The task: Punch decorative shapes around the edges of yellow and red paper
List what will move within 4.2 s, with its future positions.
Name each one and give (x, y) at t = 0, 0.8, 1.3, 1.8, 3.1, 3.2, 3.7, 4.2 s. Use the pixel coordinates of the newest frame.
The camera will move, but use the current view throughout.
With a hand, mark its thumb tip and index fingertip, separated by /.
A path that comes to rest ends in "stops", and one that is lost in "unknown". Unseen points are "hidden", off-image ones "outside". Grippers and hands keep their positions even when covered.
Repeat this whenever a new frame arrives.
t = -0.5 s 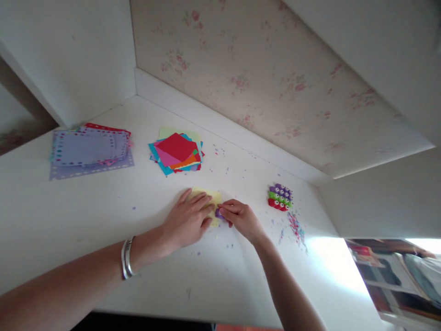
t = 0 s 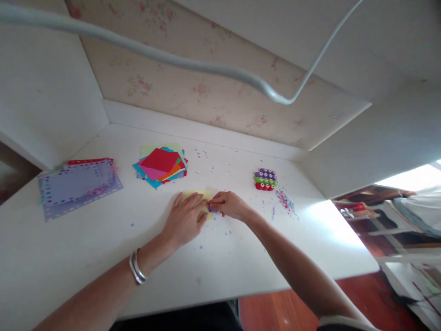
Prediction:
yellow paper square: (204, 200) (205, 202) (206, 200) (208, 201) (174, 204) (172, 205) (200, 214) (210, 214)
purple craft punch: (212, 208) (231, 209) (239, 209) (264, 165) (262, 169) stops
left hand: (206, 213)/(209, 201) (202, 212)/(208, 206) (200, 210)/(209, 205) (203, 209)/(207, 202) (167, 200)/(170, 198) (164, 201)/(168, 197) (193, 218)/(200, 213) (202, 219)/(209, 212)
right hand: (211, 207)/(208, 211) (232, 205)/(231, 206) (243, 209)/(236, 213) (269, 164)/(265, 163) (193, 233)/(188, 216) (213, 217)/(210, 203) (281, 205)/(281, 201) (245, 198)/(240, 192)

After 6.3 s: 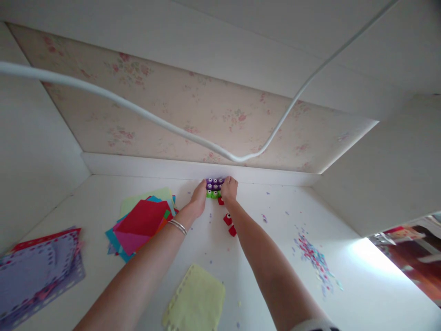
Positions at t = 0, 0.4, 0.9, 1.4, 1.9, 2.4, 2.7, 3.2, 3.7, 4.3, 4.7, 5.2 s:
red craft punch: (228, 219) (228, 219) (228, 219) (228, 219) (228, 219) (228, 219) (228, 219) (225, 211) (222, 203) (220, 200) (221, 201) (221, 205)
red craft punch: (233, 230) (233, 230) (235, 227) (228, 204) (225, 201) (228, 204) (227, 201) stops
left hand: (208, 177)/(211, 179) (211, 179)/(211, 179) (223, 206)/(228, 202) (210, 204)/(219, 199) (214, 203)/(220, 198) (214, 214)/(220, 211) (227, 230)/(225, 217) (224, 214)/(226, 210) (219, 206)/(223, 198) (209, 206)/(211, 195) (211, 204)/(213, 198) (183, 286)/(187, 277)

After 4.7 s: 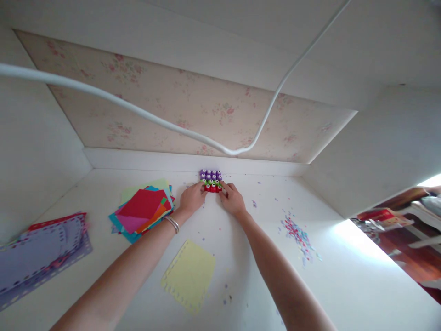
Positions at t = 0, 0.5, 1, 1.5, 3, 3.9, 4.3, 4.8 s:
red craft punch: (213, 188) (212, 191) (212, 190) (214, 203) (214, 190) stops
left hand: (204, 191)/(206, 186) (177, 253)/(181, 248) (168, 268)/(175, 267) (167, 271)/(175, 272) (168, 270)/(176, 272) (170, 268)/(172, 262) (175, 279)/(180, 281) (175, 277)/(179, 281)
right hand: (221, 193)/(219, 182) (223, 208)/(219, 207) (215, 189)/(210, 188) (213, 200)/(220, 203) (212, 231)/(224, 248) (228, 247)/(220, 234) (227, 264)/(219, 267) (229, 271)/(225, 274)

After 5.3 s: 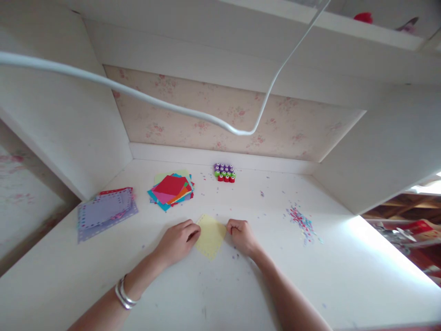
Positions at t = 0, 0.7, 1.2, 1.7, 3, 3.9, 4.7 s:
yellow paper square: (210, 236) (210, 236) (210, 236) (210, 236) (210, 236) (212, 235) (232, 227)
left hand: (198, 232)/(200, 236) (198, 232)/(201, 236) (198, 232)/(200, 236) (198, 232)/(200, 236) (198, 232)/(200, 236) (200, 233)/(205, 233) (215, 185)/(222, 176)
right hand: (236, 234)/(231, 236) (234, 233)/(226, 237) (233, 233)/(225, 237) (233, 233)/(224, 237) (232, 233)/(224, 237) (233, 228)/(224, 229) (242, 213)/(242, 202)

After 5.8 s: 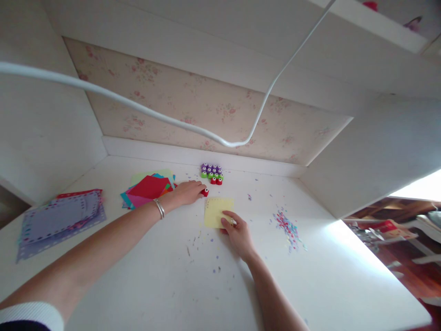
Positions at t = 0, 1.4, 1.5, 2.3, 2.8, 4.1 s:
yellow paper square: (218, 212) (209, 217) (210, 217) (212, 215) (210, 218) (204, 224)
red craft punch: (205, 192) (189, 218) (189, 218) (190, 219) (191, 218) (193, 216)
left hand: (203, 194)/(206, 191) (188, 225)/(190, 217) (187, 225)/(190, 216) (188, 226)/(190, 217) (190, 226)/(191, 218) (188, 229)/(190, 221)
right hand: (222, 219)/(222, 213) (215, 223)/(213, 219) (216, 223)/(213, 219) (218, 222)/(217, 217) (216, 224)/(214, 220) (209, 237)/(205, 228)

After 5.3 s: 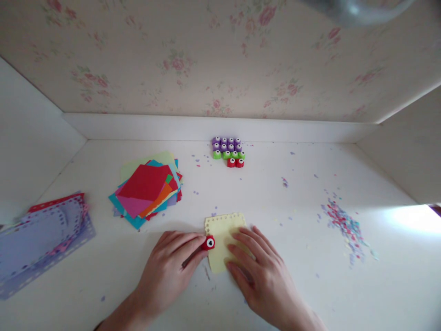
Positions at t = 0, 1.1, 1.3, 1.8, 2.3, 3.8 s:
yellow paper square: (225, 241) (229, 245) (228, 244) (230, 243) (235, 240) (246, 235)
red craft punch: (208, 243) (211, 245) (211, 247) (197, 249) (226, 271) (317, 218)
left hand: (205, 251)/(210, 239) (210, 238)/(206, 246) (211, 239)/(206, 245) (197, 243)/(198, 244) (218, 271)/(225, 254) (221, 178)/(229, 176)
right hand: (235, 264)/(228, 251) (237, 263)/(231, 246) (236, 263)/(227, 250) (238, 261)/(229, 248) (237, 284)/(223, 267) (258, 237)/(260, 216)

